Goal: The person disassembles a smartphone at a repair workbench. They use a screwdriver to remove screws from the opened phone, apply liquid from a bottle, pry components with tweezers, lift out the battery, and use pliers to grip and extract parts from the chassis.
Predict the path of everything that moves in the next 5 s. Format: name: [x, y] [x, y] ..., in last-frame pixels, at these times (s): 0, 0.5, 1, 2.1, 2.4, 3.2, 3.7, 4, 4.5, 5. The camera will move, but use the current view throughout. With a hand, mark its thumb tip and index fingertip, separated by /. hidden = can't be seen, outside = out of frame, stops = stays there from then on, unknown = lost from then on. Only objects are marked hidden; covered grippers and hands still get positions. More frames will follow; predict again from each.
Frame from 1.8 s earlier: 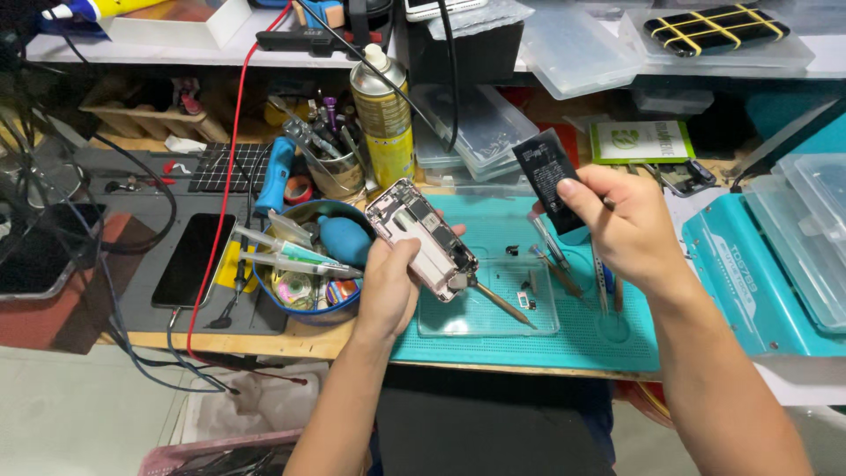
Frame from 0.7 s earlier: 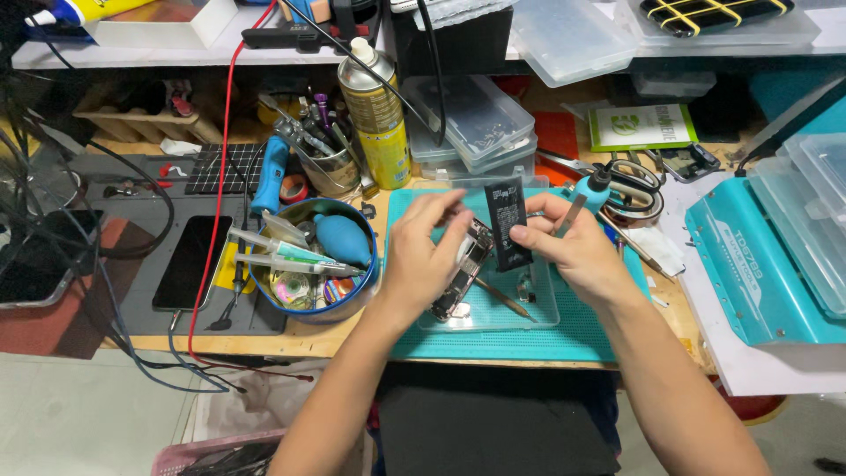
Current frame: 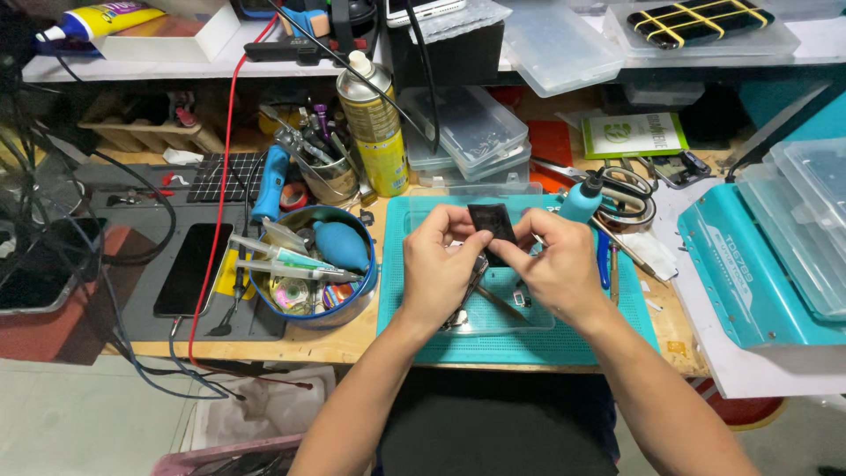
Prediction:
opened pink smartphone chassis: [465, 280] [465, 280] [465, 280] [465, 280] [454, 273] [449, 286] [462, 242] [468, 232] [473, 234] [475, 238]
black phone battery: [493, 233] [499, 252] [490, 219] [474, 187] [462, 197] [420, 210] [392, 218] stops
thin flat metal pry tool: [539, 245] hidden hidden [536, 162] [516, 167] [380, 213] [551, 221] [531, 238] [505, 247] [545, 230]
left hand: [486, 234]/[478, 221] [494, 231]/[497, 214] [471, 207]/[469, 191] [412, 240]/[402, 212] [453, 268]/[434, 238] [436, 271]/[435, 260] [444, 250]/[450, 224] [456, 257]/[452, 223] [464, 254]/[466, 218] [445, 236]/[466, 216]
right hand: [493, 244]/[512, 243] [510, 235]/[511, 215] [511, 242]/[510, 231] [505, 184]/[500, 176] [495, 191]/[492, 182] [396, 216]/[400, 208] [524, 223]/[520, 216] [514, 241]/[513, 222] [505, 244]/[492, 217] [515, 246]/[509, 232]

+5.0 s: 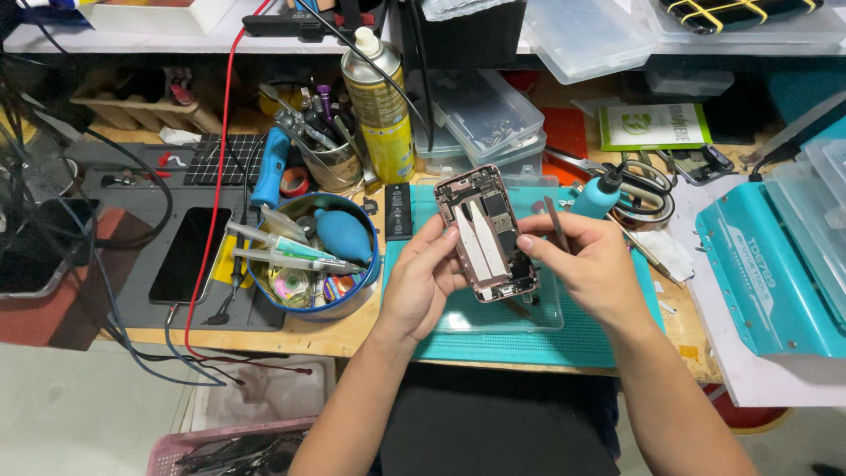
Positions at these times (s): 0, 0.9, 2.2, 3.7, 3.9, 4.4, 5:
opened pink smartphone chassis: [485, 234] [491, 255] [488, 255] [421, 253] [448, 249] [505, 251] [466, 252]
thin flat metal pry tool: [556, 225] [565, 200] [532, 249] hidden hidden hidden hidden
left hand: [452, 228]/[474, 208] [462, 243]/[480, 215] [461, 234]/[478, 225] [379, 232]/[425, 214] [408, 223]/[460, 216] [470, 218]/[526, 216] [432, 225]/[481, 215]
right hand: [524, 240]/[518, 225] [536, 217]/[524, 202] [547, 241]/[548, 231] [605, 251]/[606, 241] [629, 254]/[629, 243] [589, 288]/[607, 271] [595, 281]/[591, 263]

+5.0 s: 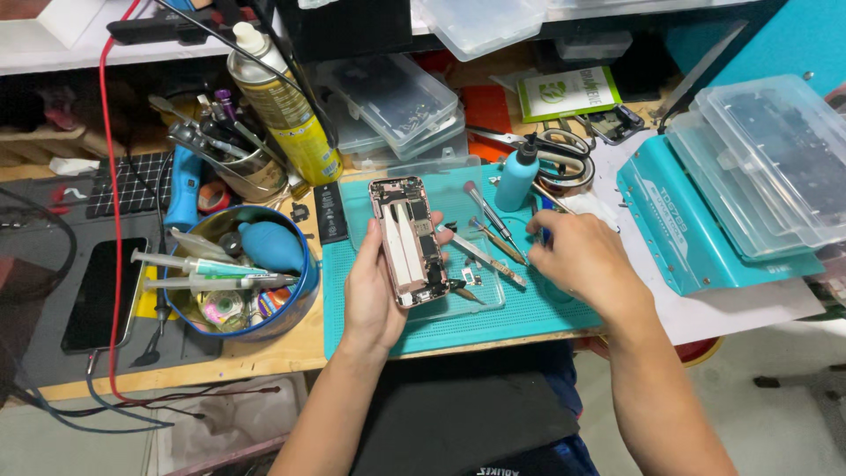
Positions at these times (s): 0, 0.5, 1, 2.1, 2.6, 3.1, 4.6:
opened pink smartphone chassis: [408, 242] [379, 255] [405, 249] [380, 241] [379, 241] [384, 242] [173, 288]
scissors with black and gray handles: [534, 148] [534, 148] [538, 144] [460, 223] [458, 221] [581, 142] [549, 154]
left hand: [370, 219]/[419, 202] [335, 241]/[371, 216] [362, 227]/[404, 207] [323, 238]/[389, 201] [323, 235]/[388, 199] [335, 220]/[387, 196] [71, 302]/[144, 235]
right hand: [538, 249]/[533, 232] [499, 227]/[502, 223] [553, 163]/[557, 136] [494, 252]/[500, 212] [485, 246]/[493, 208] [582, 172]/[609, 161] [294, 205]/[296, 189]

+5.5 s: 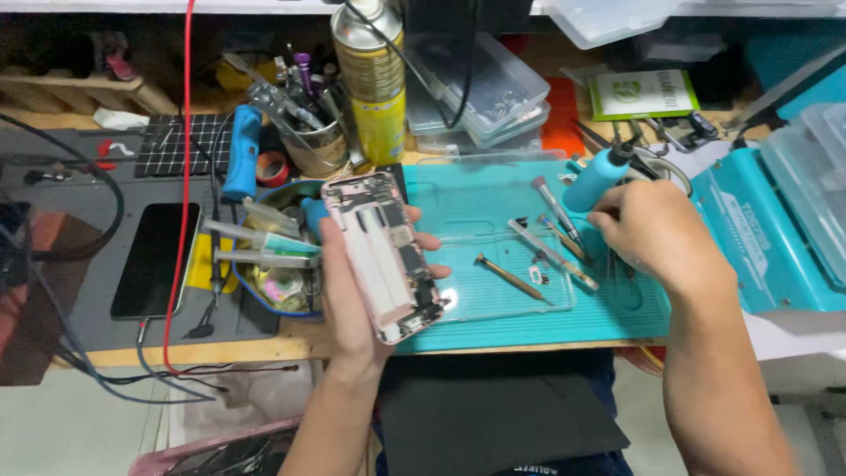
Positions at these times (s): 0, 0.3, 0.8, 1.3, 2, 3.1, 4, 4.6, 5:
opened pink smartphone chassis: [382, 257] [511, 240] [548, 243] [542, 242] [544, 217] [469, 213] [466, 215] [473, 223] [493, 240]
blue-handled cutting pliers: [618, 219] [618, 219] [611, 209] [637, 209] [726, 148] [534, 251] [510, 257] [516, 260] [526, 259]
left hand: [321, 218]/[408, 204] [471, 190]/[544, 195] [518, 197]/[573, 200] [512, 199]/[570, 204] [499, 170]/[584, 157] [481, 274]/[437, 201] [482, 279]/[435, 217] [482, 285]/[442, 222] [480, 301]/[458, 207]
right hand: [590, 221]/[596, 215] [599, 246]/[618, 245] [575, 225]/[591, 241] [597, 200]/[608, 222] [750, 161]/[697, 151] [523, 280]/[529, 211] [508, 289]/[513, 219] [512, 291]/[513, 226] [521, 290]/[524, 226]

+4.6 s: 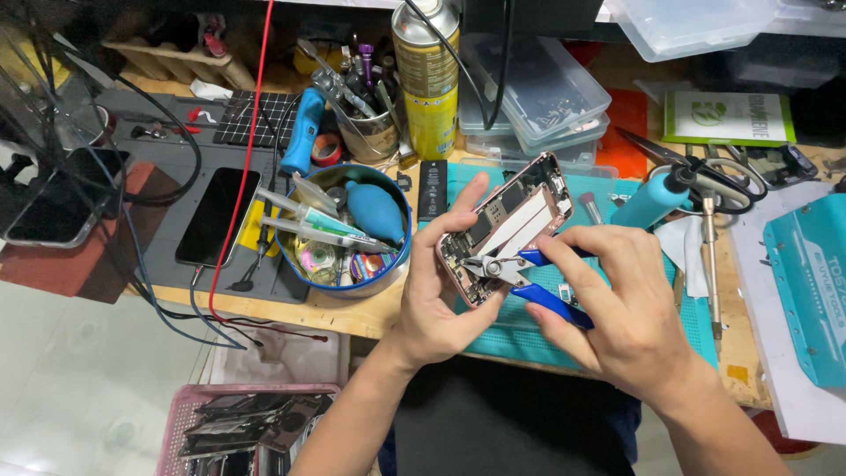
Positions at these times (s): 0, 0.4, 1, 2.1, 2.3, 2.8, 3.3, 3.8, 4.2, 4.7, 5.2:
opened pink smartphone chassis: [505, 230] [523, 251] [493, 226] [521, 266] [518, 281] [487, 320] [496, 229] [489, 222] [503, 242] [505, 299] [475, 321]
blue-handled cutting pliers: [517, 272] [525, 274] [517, 279] [522, 272] [523, 275] [526, 280] [513, 272] [512, 277] [519, 272] [533, 268] [543, 265]
left hand: [505, 295]/[471, 224] [499, 310]/[491, 212] [498, 291]/[459, 221] [490, 315]/[491, 212] [479, 326]/[500, 217] [450, 335]/[505, 247] [510, 291]/[457, 221] [505, 290]/[450, 229] [504, 306]/[469, 221] [472, 325]/[501, 224] [437, 286]/[508, 233]
right hand: [534, 307]/[544, 240] [545, 308]/[556, 242] [539, 315]/[551, 242] [546, 306]/[557, 238] [550, 307]/[557, 241] [551, 307]/[557, 244] [534, 307]/[544, 236] [533, 311]/[543, 244] [543, 307]/[552, 239] [556, 304]/[569, 235] [568, 299]/[581, 231]

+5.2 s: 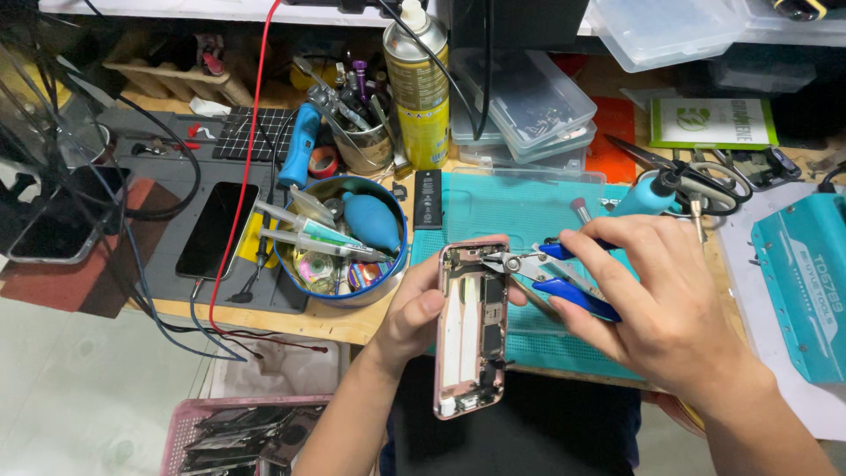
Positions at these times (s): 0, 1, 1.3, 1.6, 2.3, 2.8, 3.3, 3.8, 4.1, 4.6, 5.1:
opened pink smartphone chassis: [472, 327] [506, 255] [493, 237] [495, 236] [499, 240] [519, 267] [518, 276] [519, 271] [521, 272] [510, 294] [488, 308]
blue-handled cutting pliers: [537, 270] [528, 261] [516, 270] [513, 273] [515, 273] [525, 270] [526, 270] [521, 272] [521, 272] [531, 256] [536, 254]
left hand: [433, 292]/[502, 239] [488, 302]/[466, 206] [503, 295]/[458, 213] [506, 297]/[460, 219] [508, 299]/[466, 222] [497, 319]/[487, 214] [498, 327]/[488, 224] [502, 327]/[483, 222] [503, 326]/[485, 222] [472, 303]/[503, 219] [449, 272]/[505, 233]
right hand: [562, 302]/[572, 235] [553, 299]/[564, 234] [538, 303]/[549, 236] [539, 309]/[546, 239] [541, 308]/[548, 238] [551, 305]/[559, 240] [552, 306]/[559, 235] [544, 307]/[554, 238] [546, 307]/[556, 241] [552, 292]/[563, 227] [557, 285]/[570, 226]

